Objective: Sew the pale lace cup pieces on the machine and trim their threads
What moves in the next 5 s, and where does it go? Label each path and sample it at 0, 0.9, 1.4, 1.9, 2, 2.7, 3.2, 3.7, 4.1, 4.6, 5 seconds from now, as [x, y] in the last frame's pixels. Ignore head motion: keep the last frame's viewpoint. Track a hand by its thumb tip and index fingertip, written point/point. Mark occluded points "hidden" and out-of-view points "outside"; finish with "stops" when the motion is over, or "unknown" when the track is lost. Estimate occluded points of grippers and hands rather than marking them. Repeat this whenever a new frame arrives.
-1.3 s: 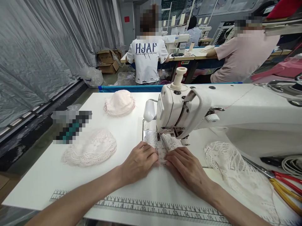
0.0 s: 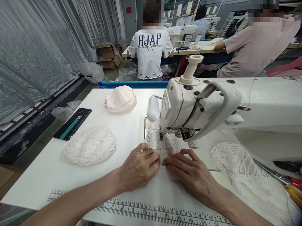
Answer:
pale lace and mesh cup piece: [163, 146] [163, 140] [159, 134] [159, 134] [159, 133] [154, 141] [162, 182] [152, 163] [140, 176] [143, 176] [143, 174]
left hand: [156, 164]/[160, 163] [158, 157]/[163, 155] [158, 147]/[164, 142] [157, 150]/[163, 149] [156, 149]/[163, 148] [148, 153]/[151, 159] [155, 165]/[167, 162] [150, 148]/[151, 149] [157, 148]/[153, 151] [152, 147]/[152, 151] [149, 145]/[151, 149]
right hand: [174, 166]/[166, 170] [167, 173]/[167, 154] [166, 162]/[166, 143] [169, 167]/[167, 153] [169, 166]/[168, 152] [167, 158]/[166, 148] [169, 170]/[164, 171] [171, 174]/[165, 173] [175, 170]/[168, 172] [176, 165]/[170, 169] [176, 163]/[167, 164]

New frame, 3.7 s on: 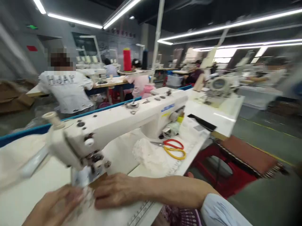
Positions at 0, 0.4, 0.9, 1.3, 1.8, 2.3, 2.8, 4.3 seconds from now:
pale lace and mesh cup piece: [85, 207] outside outside outside outside outside [72, 224] [66, 177]
left hand: [82, 190]/[85, 190] [88, 185]/[85, 191] [83, 187]/[83, 192] [79, 187]/[83, 190] [79, 187]/[84, 189] [80, 184]/[84, 187] [70, 179]/[74, 174] [86, 184]/[94, 176]
right hand: [103, 201]/[103, 204] [102, 194]/[101, 201] [104, 188]/[103, 196] [104, 186]/[100, 192] [104, 187]/[99, 192] [104, 186]/[95, 191] [103, 185]/[95, 191] [99, 187]/[97, 183]

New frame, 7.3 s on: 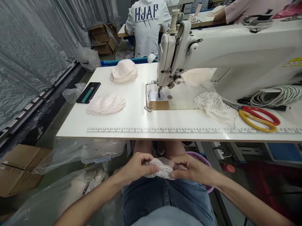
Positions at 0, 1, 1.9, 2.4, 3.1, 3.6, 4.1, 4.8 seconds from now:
left hand: [162, 169]/[157, 168] [166, 169]/[162, 162] [165, 166]/[163, 164] [166, 166]/[163, 164] [161, 166]/[156, 166] [160, 168]/[159, 169] [167, 177]/[163, 176] [158, 176]/[158, 173]
right hand: [169, 176]/[172, 177] [176, 175]/[175, 175] [170, 167]/[172, 173] [168, 165]/[171, 170] [168, 171]/[172, 173] [166, 169]/[168, 173] [166, 173]/[168, 176] [174, 176]/[174, 179]

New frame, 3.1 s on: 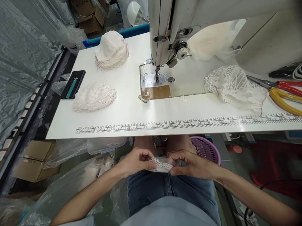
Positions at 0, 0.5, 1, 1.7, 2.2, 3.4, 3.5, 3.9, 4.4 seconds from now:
pale lace and mesh cup piece: [161, 164] [160, 165] [160, 169] [162, 175] [166, 163] [177, 105] [176, 105] [176, 103] [176, 102]
left hand: [161, 167]/[156, 165] [159, 167]/[159, 167] [168, 180]/[163, 176] [155, 183]/[156, 178] [153, 174]/[155, 168] [159, 108]/[167, 104] stops
right hand: [169, 173]/[173, 173] [166, 170]/[170, 171] [165, 176]/[169, 177] [176, 180]/[176, 182] [181, 170]/[185, 170] [172, 86]/[168, 90] [172, 87]/[169, 92] [172, 91]/[168, 95] [168, 82]/[164, 88]

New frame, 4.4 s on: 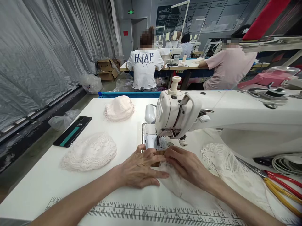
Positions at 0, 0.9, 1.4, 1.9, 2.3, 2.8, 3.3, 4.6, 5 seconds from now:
pale lace and mesh cup piece: [179, 182] [183, 182] [178, 177] [169, 154] [168, 150] [170, 147] stops
left hand: [159, 184]/[168, 176] [160, 183]/[170, 175] [160, 185]/[170, 175] [157, 162]/[163, 153] [157, 159]/[163, 148] [157, 150]/[159, 152] [155, 151]/[157, 154] [154, 147]/[162, 145] [154, 148]/[160, 147]
right hand: [170, 156]/[166, 160] [167, 153]/[167, 157] [173, 161]/[166, 159] [169, 145]/[164, 141] [170, 143]/[164, 141] [169, 163]/[163, 162] [171, 162]/[162, 162] [168, 171]/[163, 153] [170, 175]/[167, 162]

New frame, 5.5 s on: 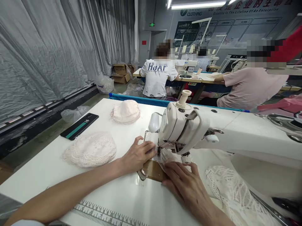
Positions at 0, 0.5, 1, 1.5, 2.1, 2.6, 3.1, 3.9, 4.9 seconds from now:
pale lace and mesh cup piece: [170, 158] [167, 156] outside outside outside outside outside outside outside
left hand: [147, 153]/[158, 152] [148, 153]/[158, 153] outside outside outside outside outside outside outside
right hand: [165, 177]/[162, 170] [170, 166]/[166, 167] outside unknown

